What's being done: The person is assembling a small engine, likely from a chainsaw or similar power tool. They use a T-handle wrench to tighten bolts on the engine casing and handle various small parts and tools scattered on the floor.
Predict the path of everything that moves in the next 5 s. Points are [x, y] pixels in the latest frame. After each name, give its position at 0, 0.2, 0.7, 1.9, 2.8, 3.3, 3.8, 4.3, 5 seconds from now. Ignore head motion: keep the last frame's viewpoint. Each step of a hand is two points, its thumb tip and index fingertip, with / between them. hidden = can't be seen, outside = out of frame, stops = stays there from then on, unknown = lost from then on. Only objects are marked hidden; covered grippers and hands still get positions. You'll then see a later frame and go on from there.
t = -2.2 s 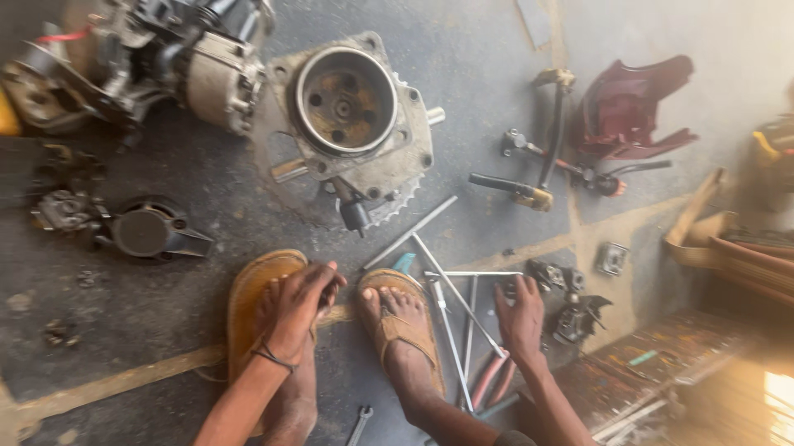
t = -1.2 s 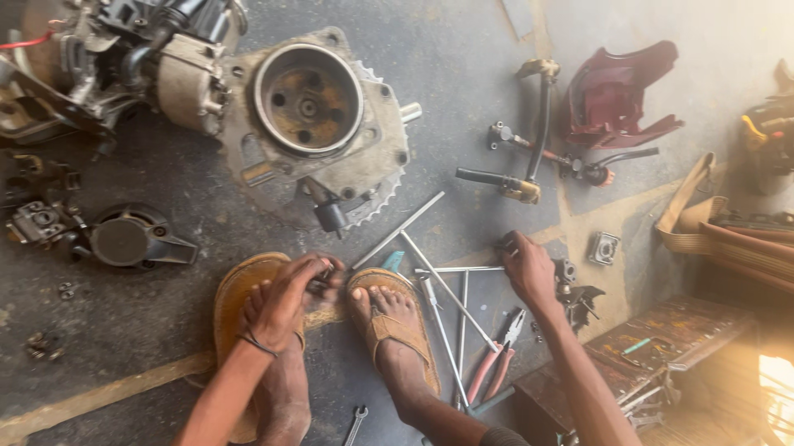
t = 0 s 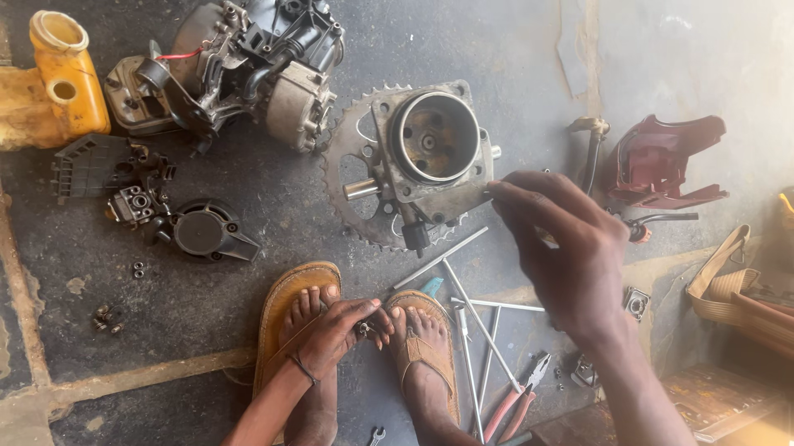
handful of small bolts: [365, 328] [364, 327] [362, 329] [363, 330] [336, 326] [339, 305] [351, 322] stops
left hand: [372, 315]/[384, 316] [370, 302]/[385, 321] [372, 303]/[385, 322] [375, 303]/[387, 319] [349, 292]/[370, 312] [341, 266]/[376, 275] [321, 276]/[373, 279] [349, 288]/[391, 293] [356, 290]/[394, 297]
right hand: [502, 203]/[494, 183] [517, 206]/[492, 187] [484, 194]/[506, 201] [503, 204]/[484, 201] [505, 204]/[482, 202] [486, 204]/[511, 241] [361, 316]/[354, 304] [440, 283]/[431, 261] [444, 229]/[422, 213]

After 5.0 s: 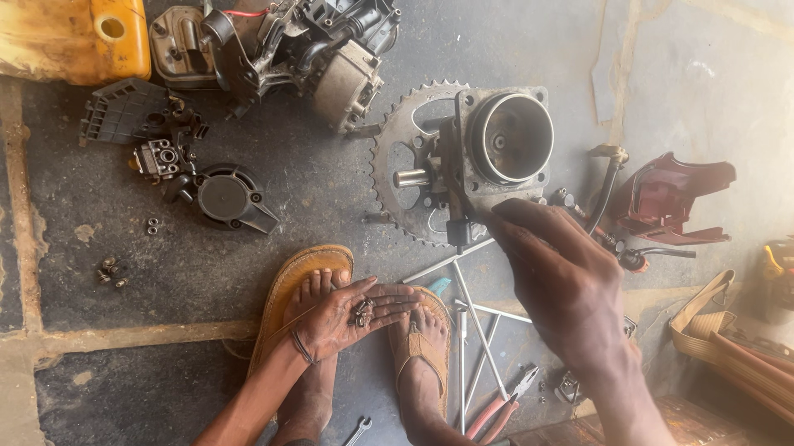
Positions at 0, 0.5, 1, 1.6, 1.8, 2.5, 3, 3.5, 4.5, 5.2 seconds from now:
right hand: [500, 230]/[483, 210] [477, 212]/[501, 227] [501, 227]/[483, 209] [468, 237]/[505, 218] [511, 243]/[490, 218] [489, 225]/[493, 221] [485, 225]/[490, 215] [494, 231]/[477, 208] [506, 231]/[489, 216] [471, 208]/[497, 228]

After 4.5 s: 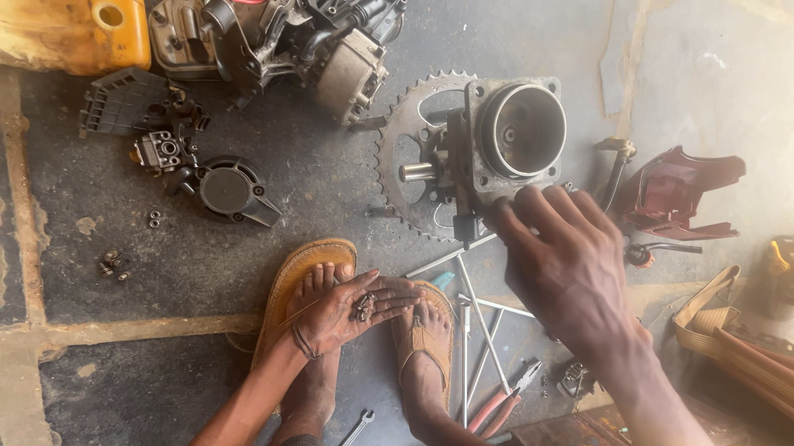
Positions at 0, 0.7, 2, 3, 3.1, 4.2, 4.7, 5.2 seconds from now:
right hand: [515, 226]/[497, 211] [479, 203]/[505, 223] [490, 213]/[500, 210] [436, 278]/[447, 274] [393, 315]/[382, 302] [591, 155]/[584, 135] [582, 143]/[564, 131] [570, 140]/[572, 139]

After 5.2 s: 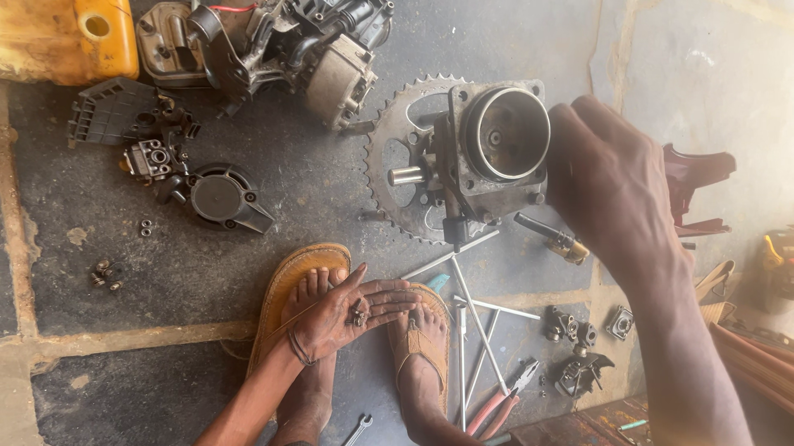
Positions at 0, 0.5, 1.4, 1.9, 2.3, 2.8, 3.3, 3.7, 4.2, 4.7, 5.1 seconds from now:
right hand: [557, 142]/[558, 141] [560, 159]/[553, 143] [567, 151]/[559, 142] [557, 151]/[549, 142] [554, 147]/[549, 139] [539, 145]/[528, 132] [549, 147]/[528, 126] [551, 156]/[541, 139] [561, 155]/[546, 146] [567, 154]/[546, 143] [568, 158]/[545, 147]

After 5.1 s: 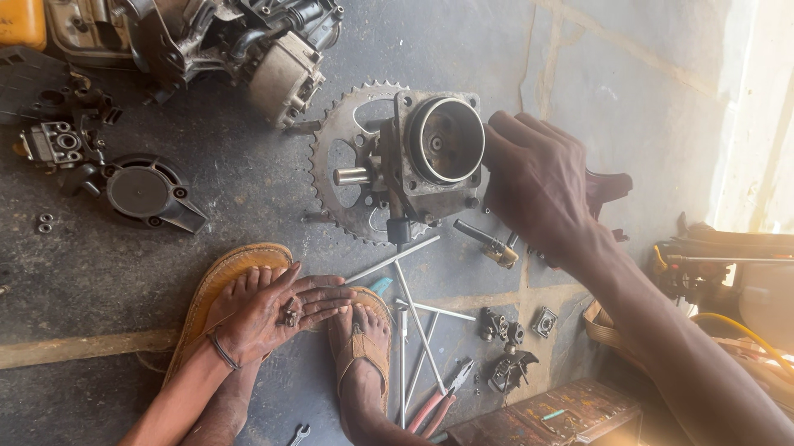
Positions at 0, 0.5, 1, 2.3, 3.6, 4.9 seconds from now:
right hand: [499, 159]/[479, 146] [480, 151]/[483, 142] [482, 157]/[483, 134] [490, 169]/[475, 157] [484, 159]/[470, 143] [474, 173]/[482, 137]

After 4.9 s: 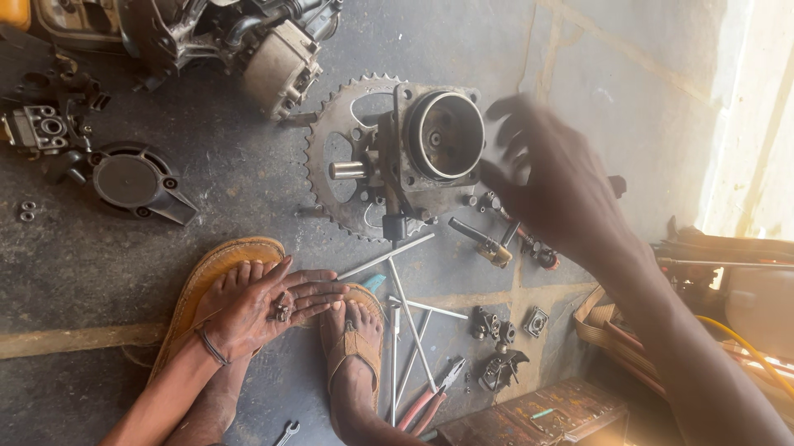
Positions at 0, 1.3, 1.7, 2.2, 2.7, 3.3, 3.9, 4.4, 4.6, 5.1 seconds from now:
handful of small bolts: [282, 310] [282, 312] [300, 321] [317, 336] [308, 325] hidden hidden hidden hidden hidden
small steel bolt: hidden hidden hidden hidden hidden [527, 150] [516, 134] hidden hidden hidden
left hand: [283, 266]/[329, 281] [285, 264]/[332, 282] [304, 267]/[347, 292] [321, 269]/[360, 300] [328, 281]/[345, 313] [293, 257]/[282, 261] [297, 251]/[286, 258] [295, 244]/[284, 252] stops
right hand: [480, 169]/[490, 133] [521, 175]/[513, 186] [340, 345]/[312, 327] [340, 345]/[310, 327] [352, 328]/[317, 312] [535, 168]/[530, 145] [523, 156]/[517, 125] [513, 157]/[493, 137] [510, 144]/[508, 140] [482, 140]/[495, 166]

